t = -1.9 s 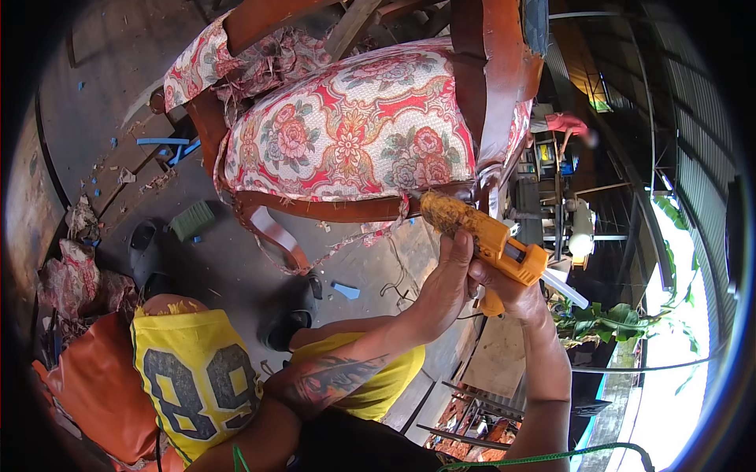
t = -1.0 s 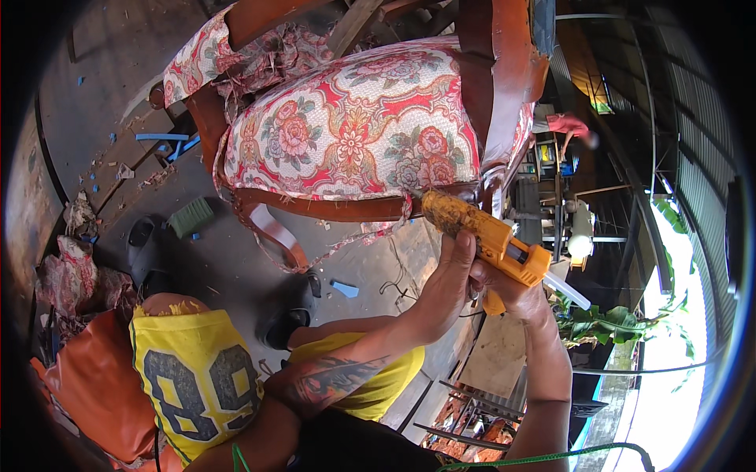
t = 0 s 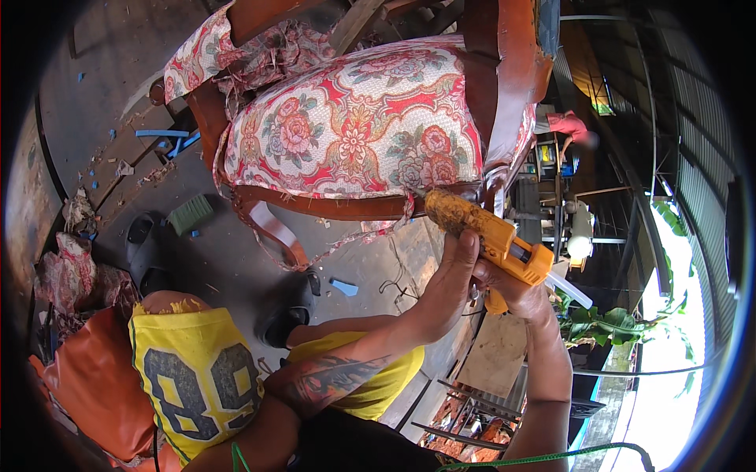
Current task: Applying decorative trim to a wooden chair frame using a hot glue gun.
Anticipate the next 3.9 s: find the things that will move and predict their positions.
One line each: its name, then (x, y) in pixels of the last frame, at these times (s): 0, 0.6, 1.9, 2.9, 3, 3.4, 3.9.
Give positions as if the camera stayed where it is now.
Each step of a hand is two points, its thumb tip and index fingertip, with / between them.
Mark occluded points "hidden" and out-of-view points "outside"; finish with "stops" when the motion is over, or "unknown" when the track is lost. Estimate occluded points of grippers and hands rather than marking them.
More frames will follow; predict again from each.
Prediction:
yellow hot glue gun: (491, 237) (494, 236) (466, 252) (412, 271) (412, 274) (400, 283) (401, 272)
left hand: (463, 231)/(487, 226) (466, 230)/(485, 218) (465, 315)/(449, 261) (396, 335)/(410, 288) (399, 326)/(410, 278) (360, 317)/(377, 269) (361, 301)/(370, 261)
right hand: (472, 267)/(470, 251) (473, 268)/(473, 249) (443, 283)/(461, 237) (474, 235)/(414, 220) (448, 235)/(405, 222) (428, 262)/(397, 227) (429, 241)/(403, 222)

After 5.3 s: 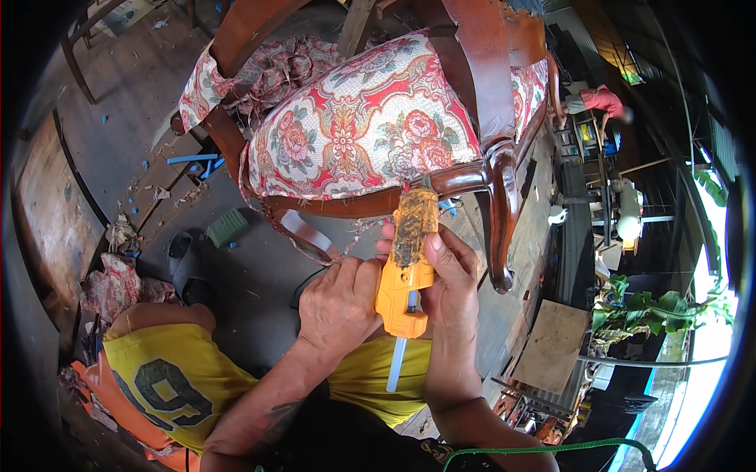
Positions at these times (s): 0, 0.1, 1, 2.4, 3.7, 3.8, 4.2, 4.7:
left hand: (378, 286)/(369, 276) (378, 286)/(369, 276) (378, 283)/(369, 278) (378, 287)/(369, 277) (389, 292)/(368, 271) (386, 290)/(368, 272) (397, 299)/(366, 268) (393, 297)/(363, 271)

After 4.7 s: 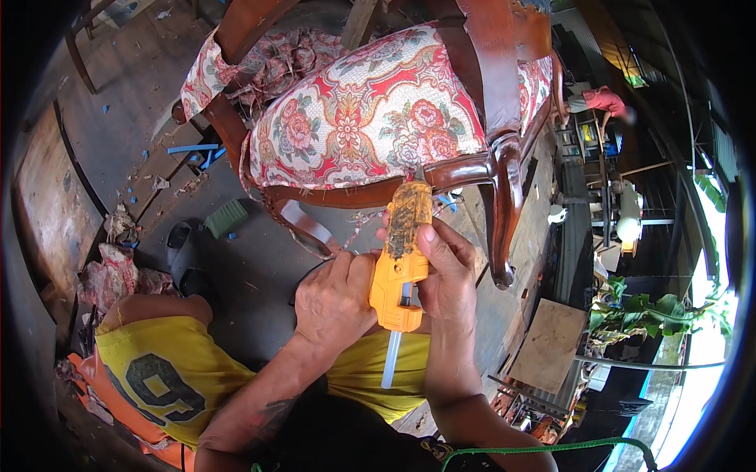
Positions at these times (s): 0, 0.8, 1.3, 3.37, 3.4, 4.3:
yellow hot glue gun: (402, 260) (398, 260) (413, 261) (422, 288) (419, 285) (413, 280)
left hand: (394, 290)/(365, 262) (375, 282)/(366, 268) (385, 281)/(375, 267) (321, 293)/(326, 271) (316, 292)/(321, 271) (290, 206)/(285, 193)
right hand: (424, 227)/(401, 209) (419, 228)/(398, 212) (431, 230)/(409, 212) (422, 290)/(420, 272) (419, 288)/(418, 271) (392, 243)/(394, 226)

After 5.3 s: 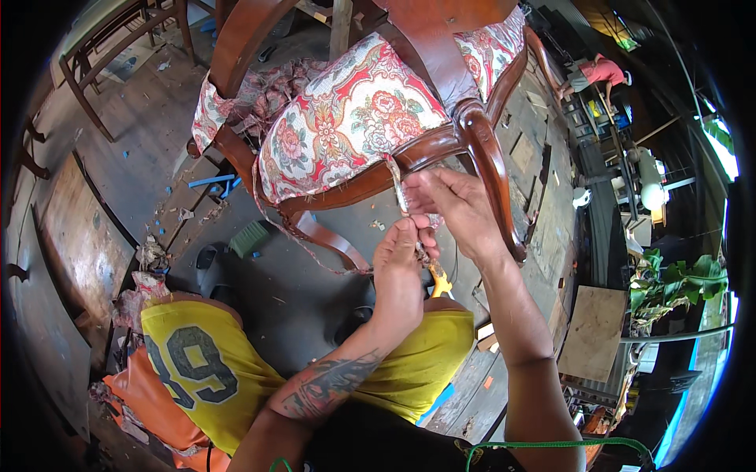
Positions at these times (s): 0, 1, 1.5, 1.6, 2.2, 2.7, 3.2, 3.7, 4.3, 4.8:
floral fabric trim strip: (405, 210) (391, 174) (390, 159) (390, 156) (391, 155) (392, 153) stops
left hand: (404, 221)/(424, 225) (380, 183)/(376, 162) (388, 192)/(381, 164) (389, 192)/(381, 163) (387, 190)/(379, 160) (385, 190)/(379, 158) (387, 190)/(383, 156) (387, 191)/(385, 154) (401, 183)/(386, 152) (400, 188)/(386, 156)
right hand: (421, 173)/(408, 179) (421, 143)/(411, 137) (439, 155)/(420, 140) (441, 158)/(420, 139) (441, 148)/(420, 131) (443, 154)/(424, 133) (442, 152)/(428, 132) (441, 150)/(422, 131) (439, 154)/(426, 135) (435, 152)/(431, 139)

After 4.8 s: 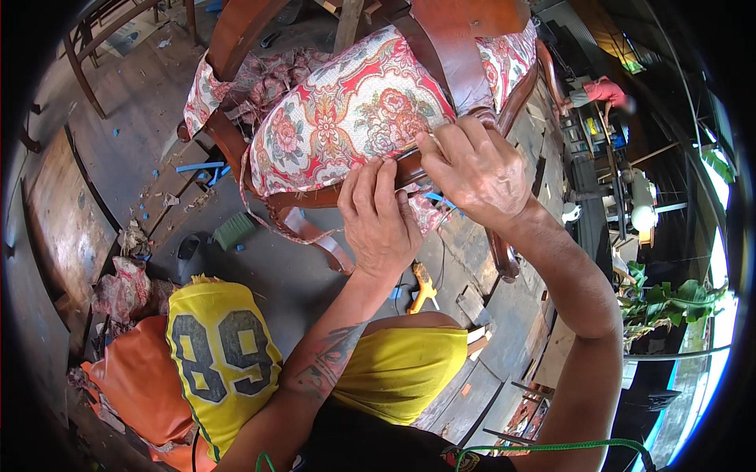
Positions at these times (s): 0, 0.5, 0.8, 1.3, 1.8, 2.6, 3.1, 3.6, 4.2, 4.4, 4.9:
floral fabric trim strip: (400, 153) (403, 150) (404, 148) (405, 146) (402, 150) (406, 149) (412, 159) (423, 185) stops
left hand: (398, 193)/(388, 158) (408, 189)/(401, 151) (408, 189)/(400, 150) (412, 188)/(408, 147) (414, 191)/(411, 147) (419, 193)/(413, 150) (425, 192)/(417, 151) (435, 187)/(417, 145) (428, 182)/(403, 139) (424, 183)/(398, 136) (430, 186)/(388, 135)
right hand: (440, 160)/(438, 145) (441, 161)/(439, 145) (438, 162)/(438, 146) (438, 162)/(436, 142) (439, 161)/(435, 139) (441, 164)/(433, 139) (454, 161)/(434, 133) (463, 269)/(465, 259) (374, 292)/(373, 295) (364, 256)/(365, 252) (368, 234)/(369, 231)

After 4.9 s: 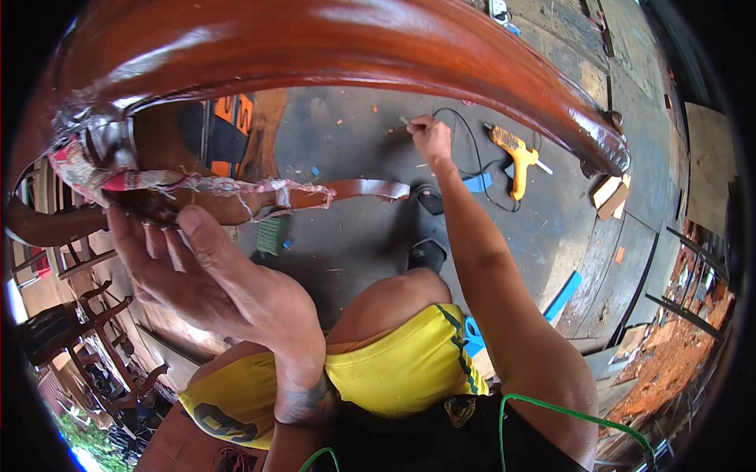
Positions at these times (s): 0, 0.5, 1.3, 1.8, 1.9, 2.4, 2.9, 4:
right hand: (413, 128)/(413, 124) (421, 170)/(415, 163) (424, 145)/(424, 137) (454, 107)/(457, 93) (450, 120)/(453, 105) (430, 145)/(434, 137) (431, 156)/(422, 147) (429, 166)/(424, 153)

